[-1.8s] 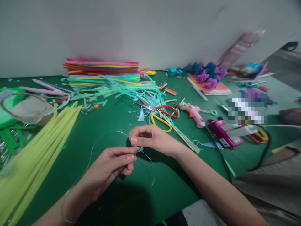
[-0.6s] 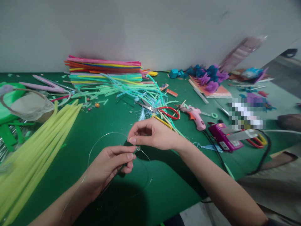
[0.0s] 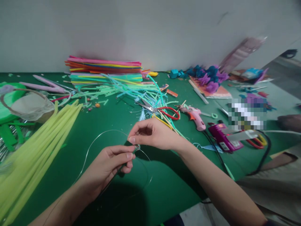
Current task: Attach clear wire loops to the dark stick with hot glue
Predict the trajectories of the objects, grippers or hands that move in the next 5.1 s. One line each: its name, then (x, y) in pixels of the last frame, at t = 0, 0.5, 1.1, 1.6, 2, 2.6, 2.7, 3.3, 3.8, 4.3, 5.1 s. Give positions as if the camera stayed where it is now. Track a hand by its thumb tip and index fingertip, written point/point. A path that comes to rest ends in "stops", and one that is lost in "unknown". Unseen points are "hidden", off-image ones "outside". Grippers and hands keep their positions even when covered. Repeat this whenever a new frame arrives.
left hand: (135, 153)/(135, 150) (135, 153)/(134, 150) (133, 153)/(133, 147) (134, 152)/(133, 147) (134, 153)/(133, 148) (134, 150)/(133, 149) (135, 150)/(134, 149) (138, 149)/(134, 152) (139, 148)/(135, 155) (139, 147)/(134, 156) (139, 148)/(133, 157)
right hand: (128, 144)/(130, 142) (128, 143)/(129, 141) (134, 133)/(133, 138) (129, 142)/(128, 140) (129, 141)/(129, 140) (128, 140)/(128, 139) (128, 140)/(128, 140) (128, 142)/(127, 142) (127, 144)/(126, 144) stops

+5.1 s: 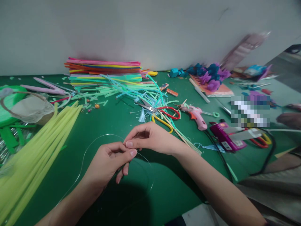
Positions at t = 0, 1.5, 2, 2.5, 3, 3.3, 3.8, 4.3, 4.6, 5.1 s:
left hand: (139, 149)/(133, 158) (134, 147)/(132, 156) (131, 144)/(130, 150) (132, 146)/(130, 153) (132, 146)/(132, 151) (134, 151)/(132, 152) (133, 150)/(132, 152) (134, 152)/(133, 154) (137, 156)/(136, 157) (135, 154)/(135, 158)
right hand: (125, 147)/(125, 145) (126, 145)/(125, 144) (138, 146)/(135, 141) (136, 150)/(132, 147) (136, 149)/(131, 148) (138, 147)/(134, 146) (138, 148)/(133, 145) (141, 147)/(134, 145) (133, 148)/(136, 152) (136, 142)/(136, 152)

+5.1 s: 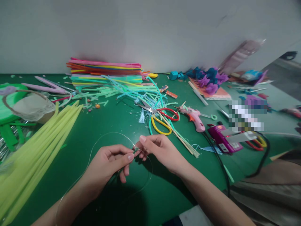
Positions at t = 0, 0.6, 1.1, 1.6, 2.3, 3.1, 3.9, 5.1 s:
dark stick with clear wire loops: (118, 173) (117, 173) (128, 167) (127, 161) (125, 161) (123, 162) (122, 165) (122, 166)
left hand: (135, 153)/(134, 157) (134, 153)/(132, 157) (115, 129)/(119, 128) (125, 139)/(121, 144) (126, 139)/(122, 146) (126, 139)/(123, 144) (127, 142)/(123, 147) (118, 139)/(114, 125)
right hand: (136, 142)/(135, 151) (134, 153)/(135, 149) (134, 146)/(136, 148) (130, 139)/(130, 146) (132, 134)/(129, 143) (125, 141)/(127, 143) (123, 145)/(126, 145) (130, 147)/(127, 147)

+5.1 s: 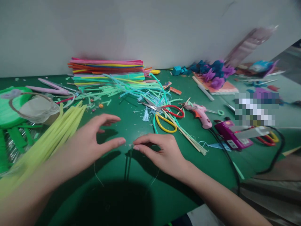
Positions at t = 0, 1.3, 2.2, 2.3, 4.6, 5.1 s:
dark stick with clear wire loops: (129, 166) (125, 171) (129, 162) (130, 163) (126, 175) (123, 172)
left hand: (124, 138)/(119, 124) (126, 151)/(126, 161) (123, 155)/(122, 163) (126, 154)/(124, 163) unknown
right hand: (136, 147)/(133, 146) (136, 153)/(131, 149) (137, 147)/(133, 149) (137, 147)/(133, 151) (161, 169)/(166, 183) (149, 199)/(150, 209)

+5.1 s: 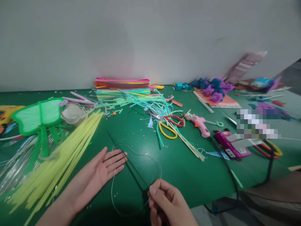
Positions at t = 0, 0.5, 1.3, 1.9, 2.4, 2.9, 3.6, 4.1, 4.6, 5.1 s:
dark stick with clear wire loops: (131, 164) (126, 165) (128, 161) (129, 162) (129, 157) (131, 157) stops
left hand: (110, 149)/(121, 149) (118, 137)/(125, 136) (122, 140)/(126, 136) (122, 142)/(128, 136) (122, 141)/(128, 136) (124, 140)/(129, 139) (125, 139)/(127, 140) (126, 140)/(127, 142) stops

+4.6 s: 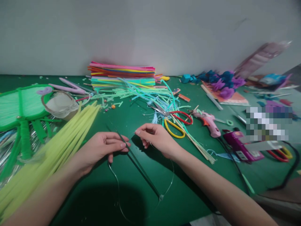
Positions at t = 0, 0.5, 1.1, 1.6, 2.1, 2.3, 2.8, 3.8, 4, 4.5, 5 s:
dark stick with clear wire loops: (136, 161) (135, 161) (138, 159) (140, 154) (139, 152) (139, 151) (139, 149) (139, 151) (140, 152) (140, 155) (141, 155)
left hand: (129, 144)/(128, 142) (129, 143)/(128, 142) (137, 141)/(132, 140) (127, 140)/(130, 132) (123, 142)/(134, 133) (121, 144)/(132, 134) (121, 146)/(133, 134) (143, 160)/(139, 137) (144, 157)/(137, 135) (149, 157)/(139, 135) (148, 157)/(141, 135)
right hand: (135, 132)/(136, 135) (134, 132)/(135, 134) (144, 133)/(140, 131) (145, 134)/(143, 130) (144, 131)/(139, 130) (146, 130)/(140, 129) (147, 130)/(141, 128) stops

